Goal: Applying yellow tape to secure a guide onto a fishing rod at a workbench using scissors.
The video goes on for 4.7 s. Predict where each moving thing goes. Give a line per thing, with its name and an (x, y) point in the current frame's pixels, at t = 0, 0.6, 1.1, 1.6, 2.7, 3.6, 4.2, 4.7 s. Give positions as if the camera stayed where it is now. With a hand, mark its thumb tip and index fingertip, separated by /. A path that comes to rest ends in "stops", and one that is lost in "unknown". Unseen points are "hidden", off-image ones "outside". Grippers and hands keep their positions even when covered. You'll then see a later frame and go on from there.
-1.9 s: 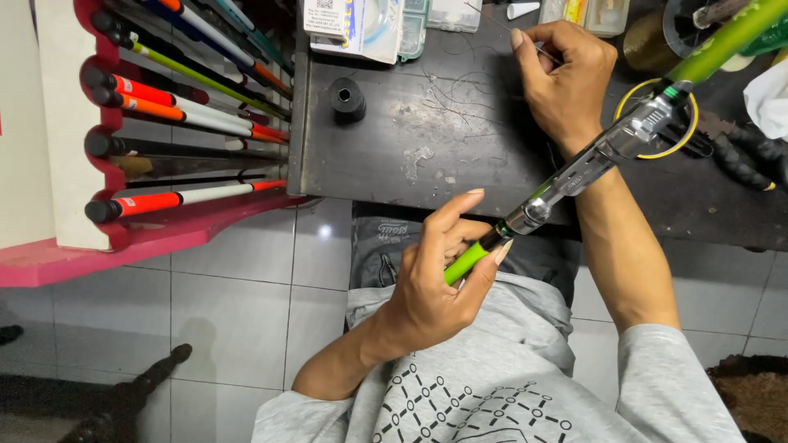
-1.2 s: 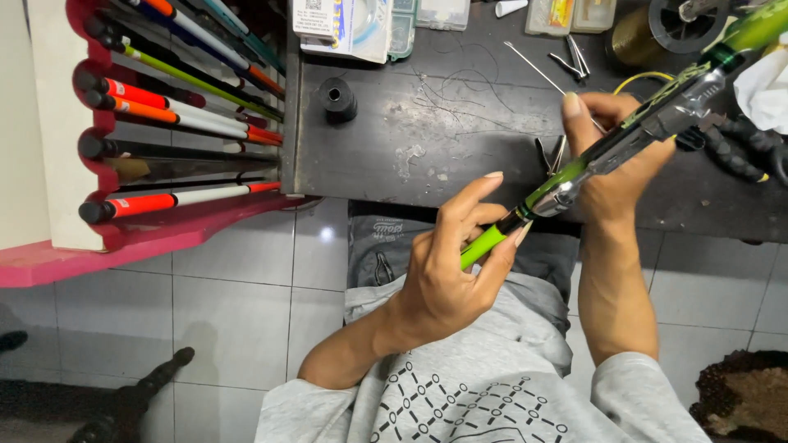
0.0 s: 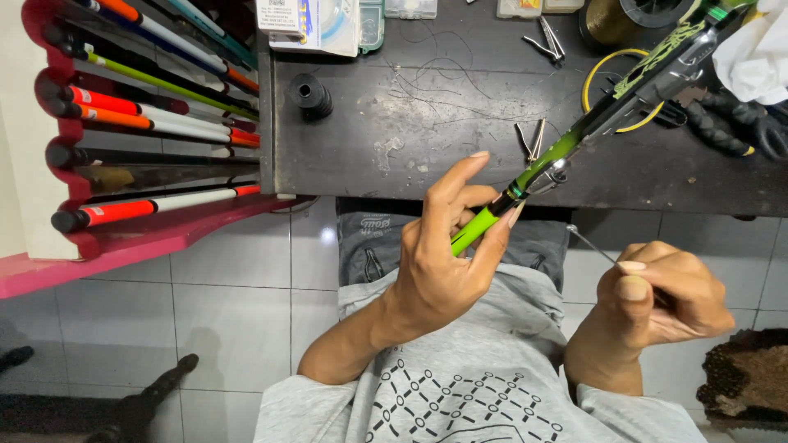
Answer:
green fishing rod with reel seat: (597, 121) (598, 137) (591, 135) (588, 133) (598, 115) (587, 109) stops
long thin metal needle: (611, 258) (540, 48) (477, 13) (475, 17) (573, 228) (628, 157) (579, 99) (579, 100)
left hand: (511, 216)/(477, 160) (505, 227)/(485, 171) (498, 223)/(483, 167) (498, 221)/(481, 163) (510, 207)/(485, 146) (504, 209)/(476, 143) (505, 213)/(505, 181) (499, 207)/(515, 183)
right hand: (633, 280)/(634, 269) (554, 51)/(552, 63) (481, 12)/(488, 31) (479, 15)/(487, 33) (595, 255)/(602, 245) (647, 180)/(642, 188) (604, 124)/(600, 146) (605, 127)/(600, 144)

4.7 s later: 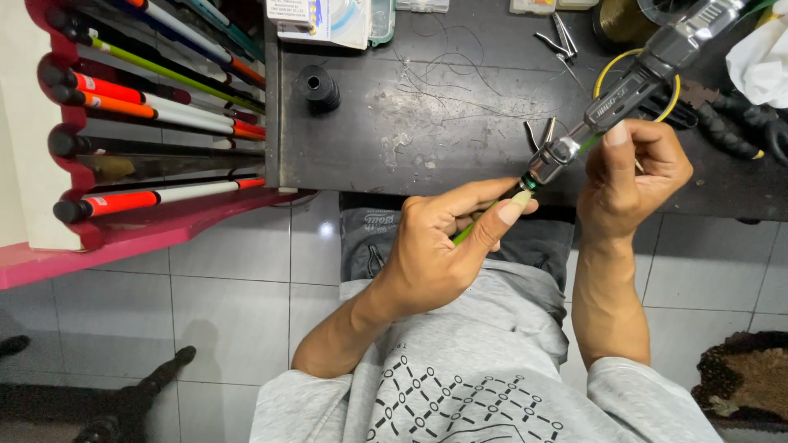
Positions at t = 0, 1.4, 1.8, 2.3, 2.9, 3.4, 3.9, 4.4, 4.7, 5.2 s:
green fishing rod with reel seat: (609, 108) (606, 113) (600, 110) (600, 110) (600, 115) (599, 117) (597, 116) (593, 126) (582, 118) (577, 111)
long thin metal needle: (591, 101) (586, 101) (583, 100) (582, 99) (582, 98) (583, 98) (580, 95) (530, 30) (503, 17) (496, 12)
left hand: (512, 210)/(527, 185) (511, 209)/(522, 184) (508, 206)/(517, 177) (505, 202)/(516, 174) (505, 202)/(513, 176) (506, 205)/(512, 176) (513, 208)/(506, 173) (497, 205)/(479, 186) (489, 197)/(480, 184) (490, 193)/(481, 180)
right hand: (617, 130)/(610, 146) (610, 131)/(605, 145) (606, 128)/(603, 143) (605, 126)/(602, 140) (604, 129)/(601, 142) (606, 135)/(606, 150) (599, 117)/(601, 153) (533, 26)/(534, 45) (499, 10)/(506, 29) (496, 7)/(500, 26)

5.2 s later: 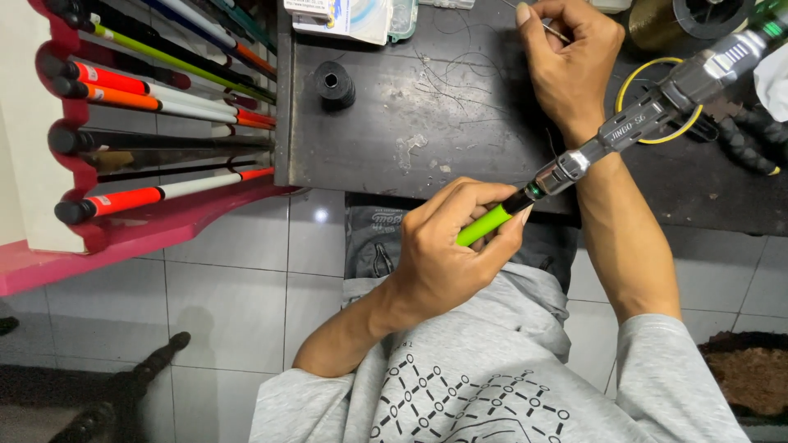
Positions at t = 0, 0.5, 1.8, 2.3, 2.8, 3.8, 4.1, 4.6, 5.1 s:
green fishing rod with reel seat: (619, 133) (623, 113) (651, 132) (646, 127) (649, 125) (647, 124) (646, 124) (646, 122) (642, 119)
long thin metal needle: (523, 11) (601, 95) (631, 245) (625, 246) (623, 244) (607, 245) (605, 244) (607, 245) (612, 245)
left hand: (518, 210)/(511, 197) (527, 203)/(519, 186) (542, 220)/(545, 202) (535, 219)/(537, 199) (537, 221)/(541, 198) (544, 224)/(542, 197) (544, 224)/(543, 197) (545, 223)/(543, 193) (542, 220)/(537, 190)
right hand: (524, 5)/(527, 26) (623, 111)/(620, 128) (648, 265)/(646, 254) (642, 263)/(642, 255) (640, 263)/(640, 255) (624, 262)/(627, 253) (618, 258)/(624, 250) (625, 263)/(630, 255) (629, 265)/(632, 256)

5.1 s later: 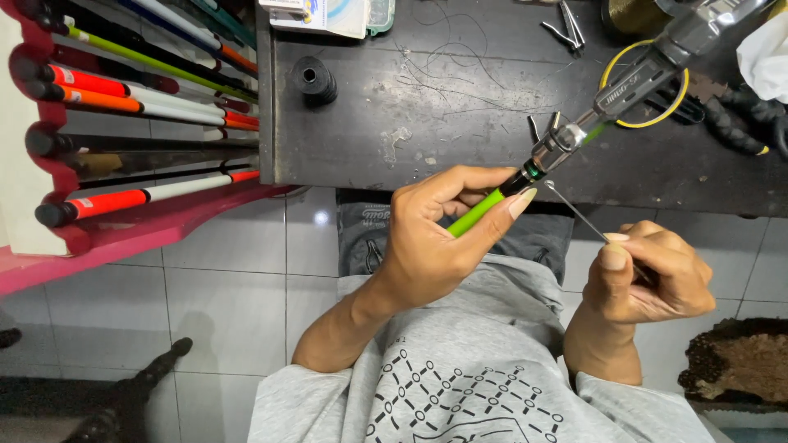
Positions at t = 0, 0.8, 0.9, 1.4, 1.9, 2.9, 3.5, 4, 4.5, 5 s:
green fishing rod with reel seat: (616, 98) (560, 117) (547, 120) (525, 125) (560, 127) (782, 24) outside outside outside outside
long thin metal needle: (595, 229) (588, 26) (579, 23) (542, 11) (544, 34) (544, 34) hidden hidden hidden hidden
silver nail clipper: hidden (553, 149) (553, 149) (553, 149) (627, 151) outside outside hidden hidden hidden
left hand: (522, 206)/(517, 176) (477, 204)/(466, 182) (466, 203)/(457, 185) (453, 218)/(441, 198) (481, 222)/(468, 199) (621, 151)/(616, 125) (781, 40)/outside outside outside outside
right hand: (615, 250)/(620, 241) (596, 100)/(592, 111) (559, 69)/(563, 86) (528, 32)/(538, 54) (545, 135)/(567, 122) outside outside outside outside outside

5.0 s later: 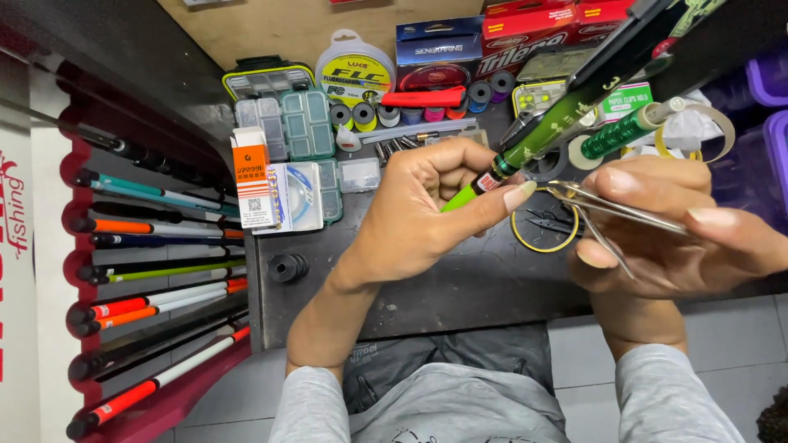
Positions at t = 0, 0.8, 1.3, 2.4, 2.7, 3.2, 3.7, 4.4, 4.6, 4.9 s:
green fishing rod with reel seat: (576, 105) (569, 107) (567, 109) (574, 112) (575, 113) (571, 113) (573, 114) (561, 114) (558, 110) (539, 102)
silver nail clipper: (606, 212) (550, 210) (542, 210) (538, 211) (536, 211) (531, 209) (533, 209) (589, 170) (533, 185) (527, 230)
left hand: (523, 196)/(509, 192) (514, 203)/(516, 199) (517, 206)/(519, 202) (521, 209)/(528, 196) (523, 207)/(527, 197) (524, 203)/(520, 203) (521, 198)/(514, 205) (519, 189)/(496, 213) (505, 179)/(498, 179) (488, 168)/(482, 163)
right hand: (584, 257)/(701, 223) (536, 236)/(621, 239) (536, 237)/(618, 244) (527, 239)/(621, 246) (532, 234)/(617, 248) (537, 232)/(620, 245) (542, 233)/(619, 243) (617, 164)/(618, 132) (551, 189)/(540, 155) (509, 233)/(489, 230)

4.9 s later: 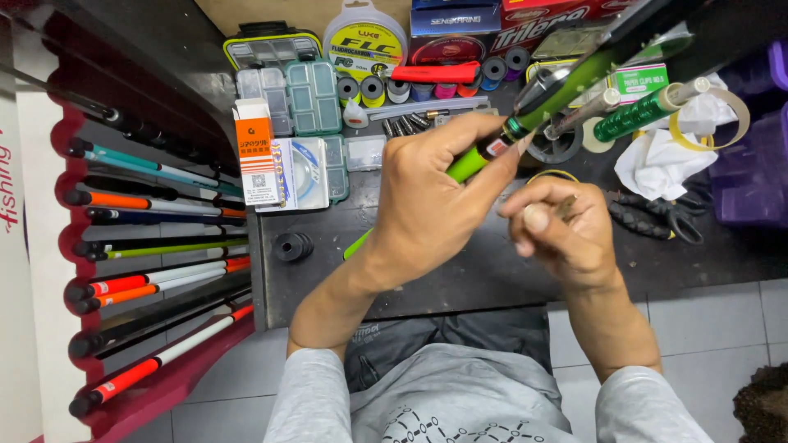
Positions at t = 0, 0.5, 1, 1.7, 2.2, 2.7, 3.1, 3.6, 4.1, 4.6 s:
green fishing rod with reel seat: (579, 74) (499, 100) (557, 117) (583, 99) (602, 57) (599, 33) (605, 41) stops
silver nail clipper: (563, 209) hidden hidden (668, 178) (655, 182) (633, 167) (585, 173) stops
left hand: (518, 145)/(511, 140) (501, 146)/(481, 110) (511, 178)/(498, 150) (533, 176)/(515, 151) (531, 164)/(512, 138) (516, 150)/(525, 100) (517, 150)/(528, 106) (524, 156)/(531, 102) stops
right hand: (530, 215)/(506, 211) (679, 171)/(661, 183) (578, 223)/(574, 213) (678, 176)/(670, 159) (659, 226)/(773, 149) (603, 190)/(709, 173) (561, 213)/(662, 196) (559, 215)/(654, 207) (553, 210)/(643, 210) (557, 203)/(646, 211)

